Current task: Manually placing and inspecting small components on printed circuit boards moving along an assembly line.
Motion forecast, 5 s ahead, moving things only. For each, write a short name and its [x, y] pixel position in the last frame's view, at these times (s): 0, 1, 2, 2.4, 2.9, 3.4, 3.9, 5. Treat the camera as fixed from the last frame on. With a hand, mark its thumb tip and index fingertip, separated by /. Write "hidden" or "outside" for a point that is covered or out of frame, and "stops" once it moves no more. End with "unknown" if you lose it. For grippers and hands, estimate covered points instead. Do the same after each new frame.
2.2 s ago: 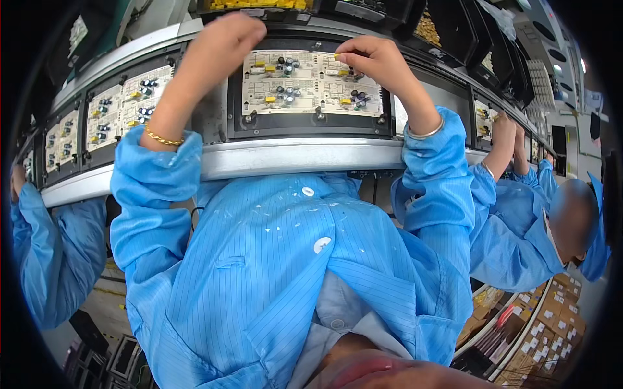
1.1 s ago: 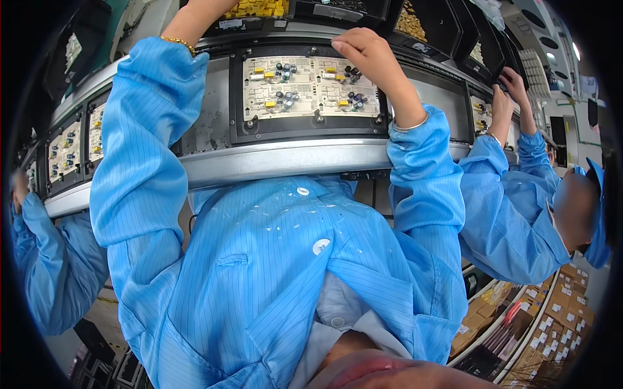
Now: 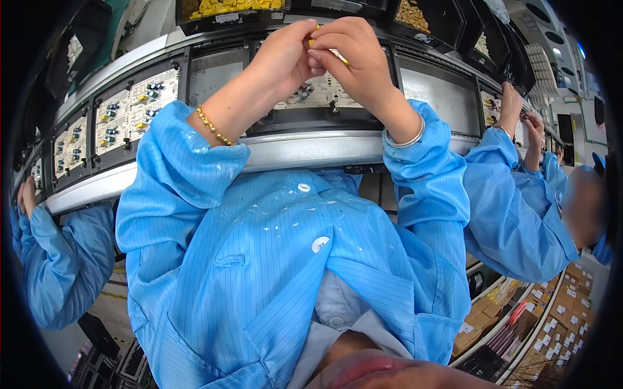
black carrier with cream circuit boards: [321, 88] [321, 88] [321, 88] [321, 88] [321, 88] [321, 88] [321, 88] [338, 76]
small yellow capacitor: [312, 43] [360, 78] hidden hidden [352, 84] stops
left hand: [312, 23]/[320, 35] [275, 80]/[275, 71] [270, 81]/[278, 73] [275, 78]/[282, 71] [281, 78]/[283, 76] [284, 82]/[289, 76] [291, 83]/[290, 80] [291, 83]/[291, 84]
right hand: [320, 50]/[314, 40] [362, 82]/[357, 67] [355, 86]/[345, 79] [357, 84]/[346, 78] [368, 72]/[364, 59] [400, 70]/[400, 64] [399, 73]/[400, 69] [404, 70]/[413, 64]

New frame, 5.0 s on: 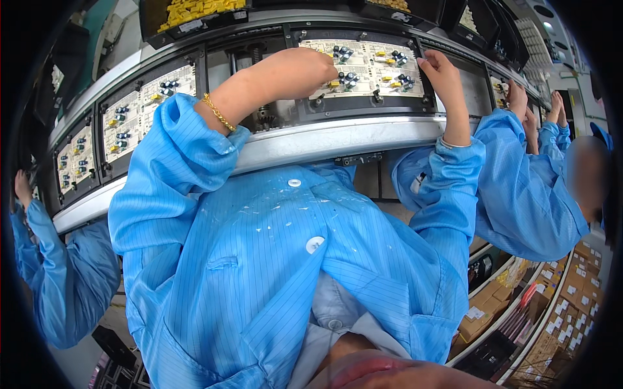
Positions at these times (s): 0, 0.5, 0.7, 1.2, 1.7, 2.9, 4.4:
black carrier with cream circuit boards: [366, 69] [357, 66] [355, 67] [354, 66] [352, 67] [369, 72] [386, 74]
left hand: [319, 78]/[318, 79] [299, 76]/[305, 77] [302, 74]/[306, 74] [298, 75]/[299, 74] [296, 80]/[299, 79] [314, 83]/[317, 82] outside
right hand: [418, 59]/[425, 53] [407, 55]/[416, 48] [408, 55]/[417, 47] [404, 53]/[411, 43] [401, 59]/[405, 49] [414, 62]/[417, 52] [422, 63]/[425, 64]

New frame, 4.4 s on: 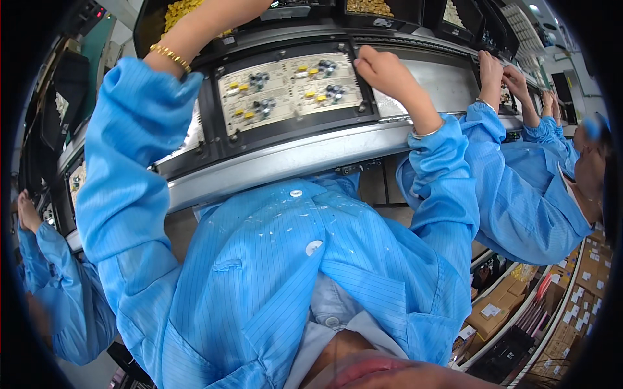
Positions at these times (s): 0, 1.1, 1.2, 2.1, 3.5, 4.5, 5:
left hand: outside [405, 29]/[401, 27] [368, 19]/[362, 17] outside [259, 93]/[253, 91] [242, 113]/[238, 110] [240, 105]/[242, 102]
right hand: [355, 60]/[362, 60] [483, 64]/[475, 60] [367, 3]/[369, 6] [344, 65]/[339, 61] [329, 103]/[318, 99] [314, 88]/[310, 82] [307, 75]/[304, 70]

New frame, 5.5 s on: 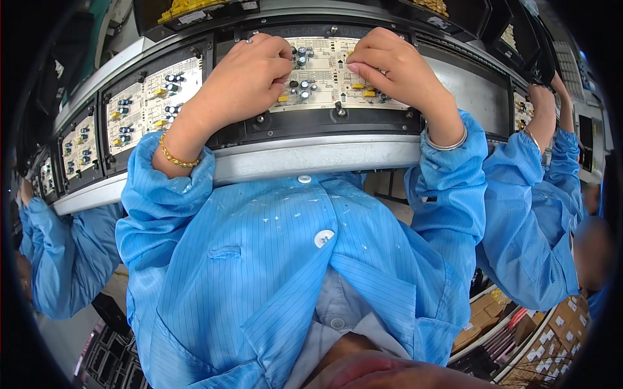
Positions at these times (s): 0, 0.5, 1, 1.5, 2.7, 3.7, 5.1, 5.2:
small yellow capacitor: [266, 62] [265, 62] [286, 54] stops
left hand: [278, 81]/[280, 79] [279, 71]/[277, 63] [263, 53]/[262, 48] [250, 35]/[276, 43] [263, 68]/[272, 61] [295, 44]/[289, 40] [298, 48]/[296, 47] [300, 50]/[299, 47]
right hand: [352, 68]/[350, 60] outside outside outside [394, 29]/[387, 23] [403, 25]/[402, 24] [390, 20]/[388, 17] [391, 28]/[390, 25]

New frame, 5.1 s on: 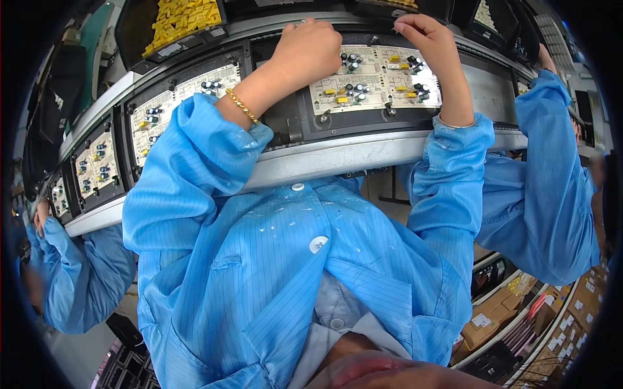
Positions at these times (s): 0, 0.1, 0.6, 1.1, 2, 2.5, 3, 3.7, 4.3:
left hand: [327, 54]/[324, 54] [328, 56]/[326, 55] [303, 131]/[313, 123] [290, 140]/[305, 131] [283, 149]/[288, 143] [286, 150]/[294, 141] [289, 140]/[309, 127] [288, 134]/[303, 126] [286, 141]/[289, 138]
right hand: [402, 25]/[399, 23] [404, 33]/[402, 30] [405, 61]/[402, 55] [406, 64]/[403, 58] [410, 65]/[399, 58] [412, 68]/[400, 60] [413, 66]/[402, 57] [427, 35]/[420, 26] [479, 53]/[478, 49]

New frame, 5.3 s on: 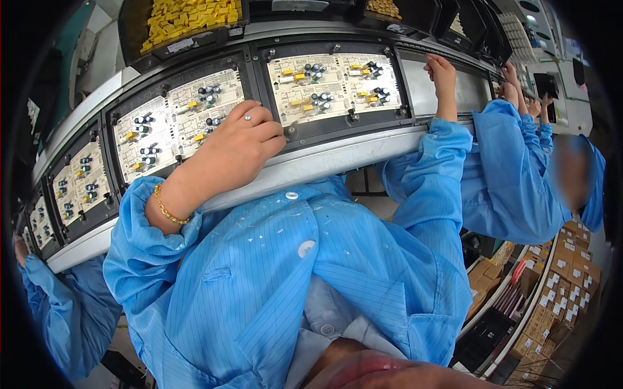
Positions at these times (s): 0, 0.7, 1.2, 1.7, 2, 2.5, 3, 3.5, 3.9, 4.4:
left hand: [267, 152]/[277, 142] [267, 154]/[278, 144] [265, 154]/[279, 143] [262, 155]/[278, 143] [260, 153]/[277, 142] outside outside outside [351, 36]/[338, 31] [308, 43]/[296, 39]
right hand: [428, 57]/[423, 54] [423, 58]/[420, 55] [422, 58]/[418, 55] [421, 57]/[416, 54] [435, 44]/[433, 39] outside outside outside [358, 60]/[360, 55] [355, 65]/[359, 66]

